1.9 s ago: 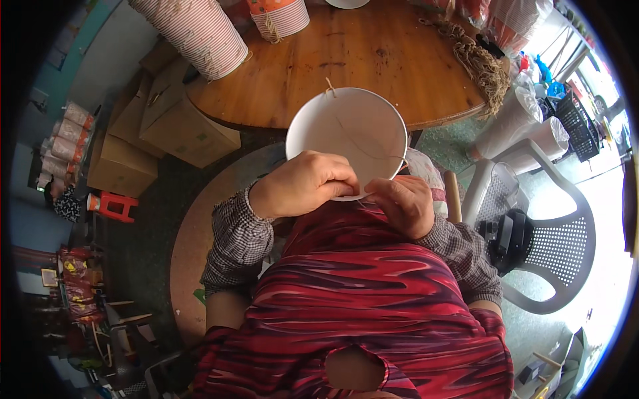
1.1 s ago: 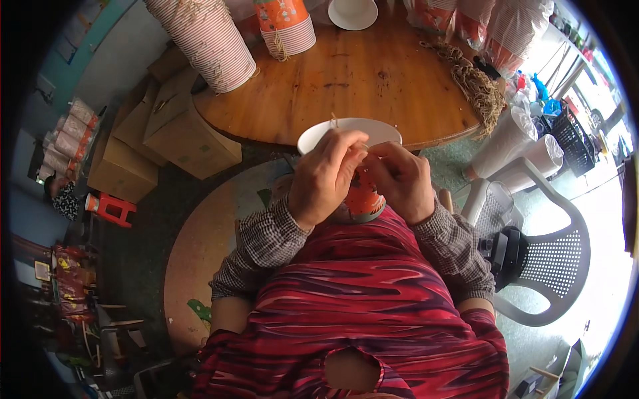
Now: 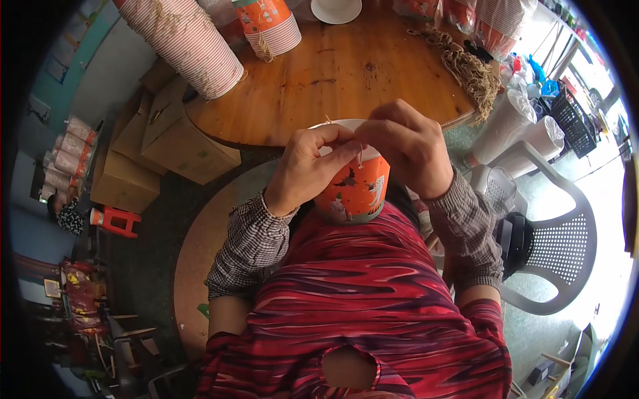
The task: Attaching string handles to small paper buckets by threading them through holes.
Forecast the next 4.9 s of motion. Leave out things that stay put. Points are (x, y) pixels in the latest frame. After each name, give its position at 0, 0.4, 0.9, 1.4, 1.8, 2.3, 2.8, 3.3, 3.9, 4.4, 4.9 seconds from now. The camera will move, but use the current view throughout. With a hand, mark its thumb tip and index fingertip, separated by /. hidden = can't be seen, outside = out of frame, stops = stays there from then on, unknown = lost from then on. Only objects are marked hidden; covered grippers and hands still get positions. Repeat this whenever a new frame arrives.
tan twine handle: (359, 152) (375, 147) (361, 153) (368, 140) (373, 149) (367, 149) (362, 143) (362, 143) (362, 140) stops
left hand: (361, 147)/(361, 149) (355, 147)/(357, 150) (358, 148)/(361, 150) (355, 148)/(358, 146) (355, 148)/(353, 146) (365, 150)/(370, 149) (355, 140)/(361, 140) (353, 139)/(356, 140) (361, 143)/(360, 140) (355, 132)/(355, 133) (359, 135)/(356, 132)
right hand: (375, 141)/(366, 131) (382, 145)/(381, 131) (369, 150)/(368, 143) (378, 133)/(388, 134) (392, 157)/(395, 150) (370, 144)/(371, 136) (371, 149)/(367, 141) (374, 145)/(375, 140) (373, 144)/(371, 136) stops

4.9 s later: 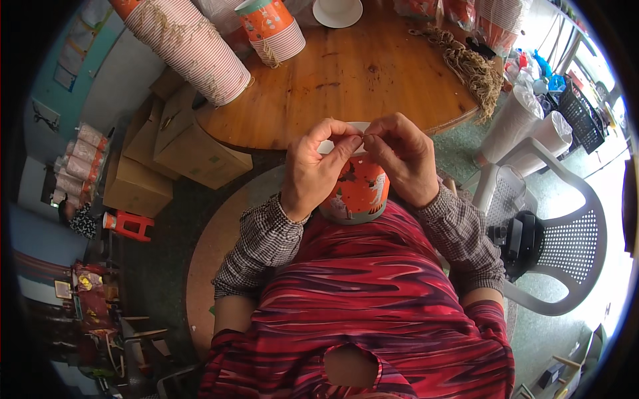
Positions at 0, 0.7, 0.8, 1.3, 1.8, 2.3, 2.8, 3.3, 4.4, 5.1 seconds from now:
orange printed paper bucket: (354, 180) (361, 184) (361, 185) (356, 185) (358, 186) (359, 183) (360, 182) (362, 184) (368, 181) (351, 189)
tan twine handle: (363, 138) (357, 141) (357, 143) (361, 136) (363, 136) (366, 134) (370, 138) (372, 143) (386, 146) (358, 137)
left hand: (358, 136)/(356, 133) (347, 138)/(349, 134) (344, 139)/(344, 135) (354, 131)/(364, 134) (358, 136)/(365, 133) (360, 133)/(363, 130) (361, 135)/(364, 133) (362, 147)/(363, 145) (381, 150)/(373, 145) (355, 138)/(351, 141)
right hand: (370, 141)/(372, 135) (365, 151)/(368, 141) (367, 147)/(370, 138) (364, 142)/(368, 134) (374, 137)/(372, 133) (378, 138)/(377, 135) (385, 132)/(385, 126) (388, 124)/(388, 129) (397, 124)/(394, 115) (366, 139)/(361, 130)

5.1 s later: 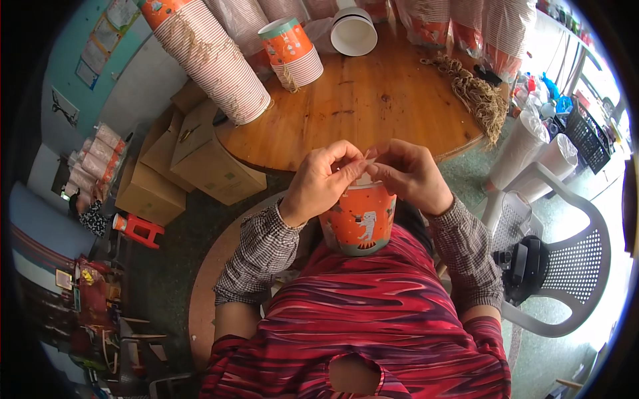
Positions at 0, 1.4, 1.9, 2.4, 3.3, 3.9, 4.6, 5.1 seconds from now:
orange printed paper bucket: (359, 209) (368, 207) (368, 208) (366, 207) (370, 204) (375, 204) (375, 204) (374, 209)
tan twine handle: (367, 163) (358, 160) (366, 172) (365, 201) (364, 204) (368, 200) (367, 189) (362, 187)
left hand: (365, 164)/(361, 167) (345, 179)/(345, 179) (357, 190)/(353, 182) (355, 188)/(358, 181) (352, 197)/(361, 194) (359, 198)/(369, 189) (364, 196)/(370, 182) (361, 185)/(366, 175)
right hand: (374, 165)/(370, 157) (377, 137)/(380, 140) (386, 156)/(384, 158) (377, 216)/(382, 208) (381, 220)/(373, 213) (384, 216)/(373, 208) (378, 210)/(368, 200) (381, 192)/(374, 184)

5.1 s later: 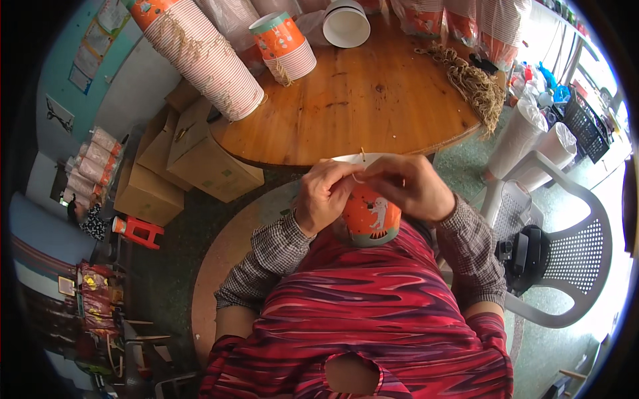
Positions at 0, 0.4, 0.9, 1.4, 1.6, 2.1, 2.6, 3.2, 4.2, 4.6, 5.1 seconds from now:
orange printed paper bucket: (370, 201) (369, 202) (374, 200) (377, 202) (373, 203) (368, 203) (371, 200) (372, 199) (360, 183) (380, 183) (371, 159)
tan twine handle: (357, 179) (361, 171) (361, 189) (369, 168) (364, 167) (361, 167) (359, 185) (365, 196) (410, 150) (428, 155) (370, 213)
left hand: (356, 177)/(361, 167) (351, 171)/(354, 160) (358, 181)/(360, 167) (355, 176)/(361, 170) (352, 174)/(354, 169) (351, 171)/(352, 161) (356, 180)/(354, 173) (349, 186)/(354, 183) (341, 213)/(350, 204) (361, 228)/(373, 219) (352, 203)/(365, 192)
right hand: (377, 183)/(369, 176) (382, 171)/(382, 168) (376, 215)/(373, 208) (389, 168)/(386, 160) (384, 165)/(381, 158) (381, 168)/(380, 163) (375, 204)/(371, 195) (377, 223)/(371, 217) (432, 175)/(436, 173) (442, 165)/(436, 155) (425, 191)/(420, 168)

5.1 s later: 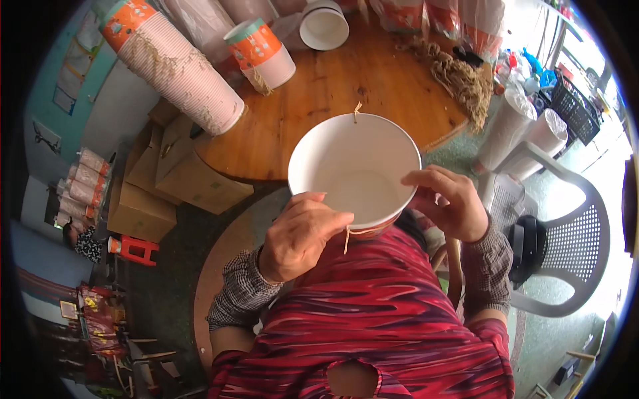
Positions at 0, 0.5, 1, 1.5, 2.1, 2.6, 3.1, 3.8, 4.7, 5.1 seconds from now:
orange printed paper bucket: (354, 175) (309, 46) (297, 36) (290, 57) (299, 33) outside (251, 36) (248, 41) (256, 44) (256, 45)
tan twine handle: (357, 231) (305, 53) (296, 41) (303, 81) (309, 38) outside (252, 58) (247, 63) (264, 68) (264, 69)
left hand: (339, 223)/(350, 213) (268, 132)/(266, 119) (256, 89)/(265, 86) (273, 78)/(272, 71) (262, 80)/(281, 73) (296, 95)/(296, 96) (297, 97)/(296, 98) (270, 83)/(261, 84) (274, 78)/(273, 82) (272, 79)/(271, 83)
right hand: (414, 203)/(408, 180) (351, 46)/(353, 39) (323, 35)/(327, 33) (319, 55)/(311, 26) (324, 36)/(324, 36) outside (236, 14)/(242, 13) (226, 29)/(234, 20) (236, 34)/(243, 24) (236, 35)/(243, 25)

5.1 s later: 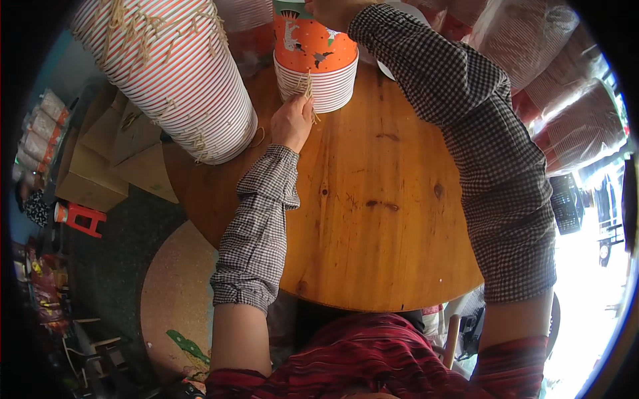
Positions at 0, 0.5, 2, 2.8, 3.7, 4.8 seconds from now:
orange printed paper bucket: (384, 68) (384, 68) (426, 61) (418, 67) (380, 113) (400, 122)
left hand: (313, 99)/(307, 102) (320, 114)/(324, 102) (386, 68)/(376, 69) (383, 82)/(376, 67) (341, 133)/(340, 123) (401, 169)/(409, 152)
right hand: (298, 9)/outside (365, 315)/(358, 302) (467, 95)/(465, 88) (427, 87)/(433, 73) (444, 152)/(440, 133) (490, 143)/(490, 140)

